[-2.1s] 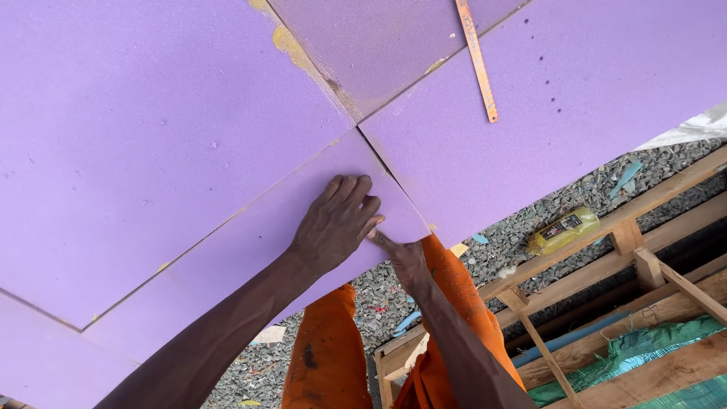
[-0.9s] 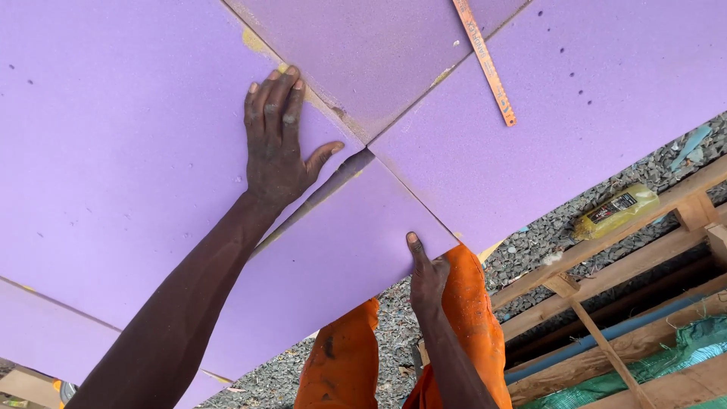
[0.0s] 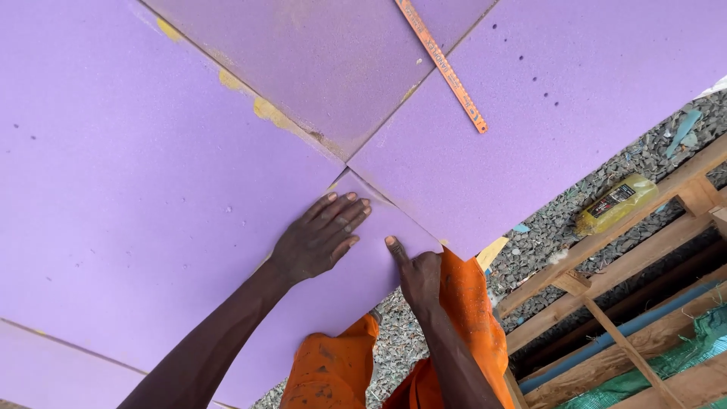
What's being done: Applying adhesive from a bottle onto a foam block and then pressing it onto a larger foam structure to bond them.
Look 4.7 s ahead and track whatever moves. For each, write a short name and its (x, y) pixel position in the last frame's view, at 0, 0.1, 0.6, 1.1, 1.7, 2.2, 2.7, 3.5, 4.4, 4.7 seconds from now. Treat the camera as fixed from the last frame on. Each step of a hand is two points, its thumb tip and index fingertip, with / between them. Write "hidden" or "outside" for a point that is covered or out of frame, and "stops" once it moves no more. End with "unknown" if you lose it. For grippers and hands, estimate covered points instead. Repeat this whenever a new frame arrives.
long rectangular purple foam block: (295, 298) (294, 288) (294, 293) (271, 315) (264, 300) (259, 322) (242, 368) (265, 329) (278, 313) (285, 311)
left hand: (361, 231)/(370, 205) (361, 228)/(364, 201) (369, 237)/(375, 199) (374, 235)/(350, 195) (383, 216)/(365, 179) (376, 219)/(361, 178) (310, 375)/(321, 357) (313, 312)/(320, 292) (300, 324)/(314, 306) (285, 330)/(301, 314)
right hand: (392, 237)/(400, 260) (392, 240)/(401, 262) (389, 226)/(399, 252) (398, 255)/(418, 271) (377, 190)/(361, 161) (372, 209)/(356, 168) (260, 379)/(240, 371) (195, 387)/(178, 386) (201, 383)/(176, 380) (215, 382)/(186, 361)

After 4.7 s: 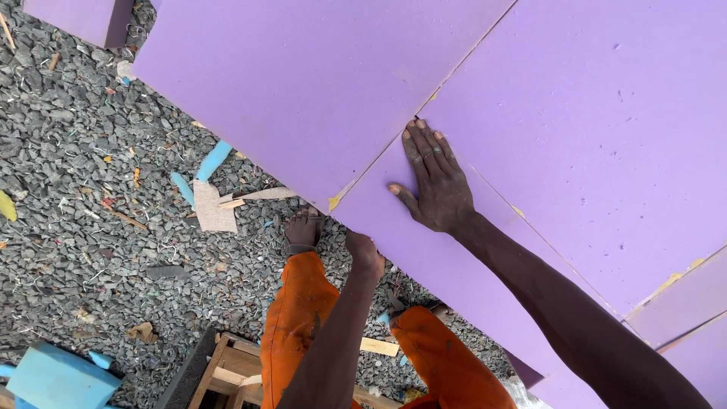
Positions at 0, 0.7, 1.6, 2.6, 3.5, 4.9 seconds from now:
long rectangular purple foam block: (471, 259) (497, 260) stops
left hand: (361, 218)/(358, 222) (423, 79)/(444, 51) (495, 10)/outside outside outside (318, 169)/(306, 203)
right hand: (389, 186)/(406, 134) (462, 108)/(497, 72) (489, 44)/(512, 10) outside outside (373, 189)/(369, 211)

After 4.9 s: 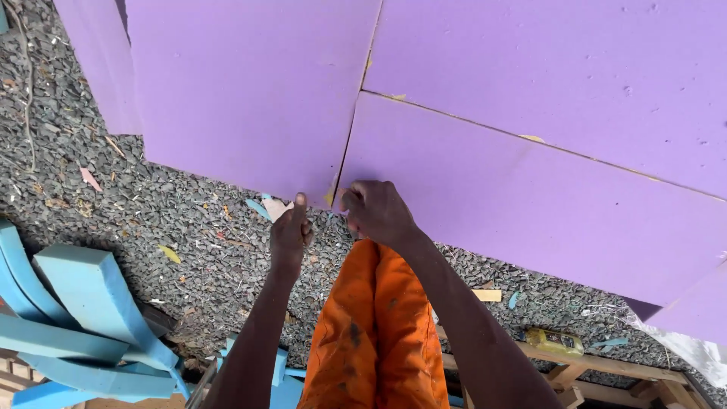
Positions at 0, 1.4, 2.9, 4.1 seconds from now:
left hand: (298, 196)/(301, 226) (303, 224)/(283, 249) (501, 238)/(509, 212) (497, 228)/(503, 209)
right hand: (342, 200)/(346, 222) (356, 205)/(349, 232) (454, 316)/(441, 289) (383, 242)/(389, 234)

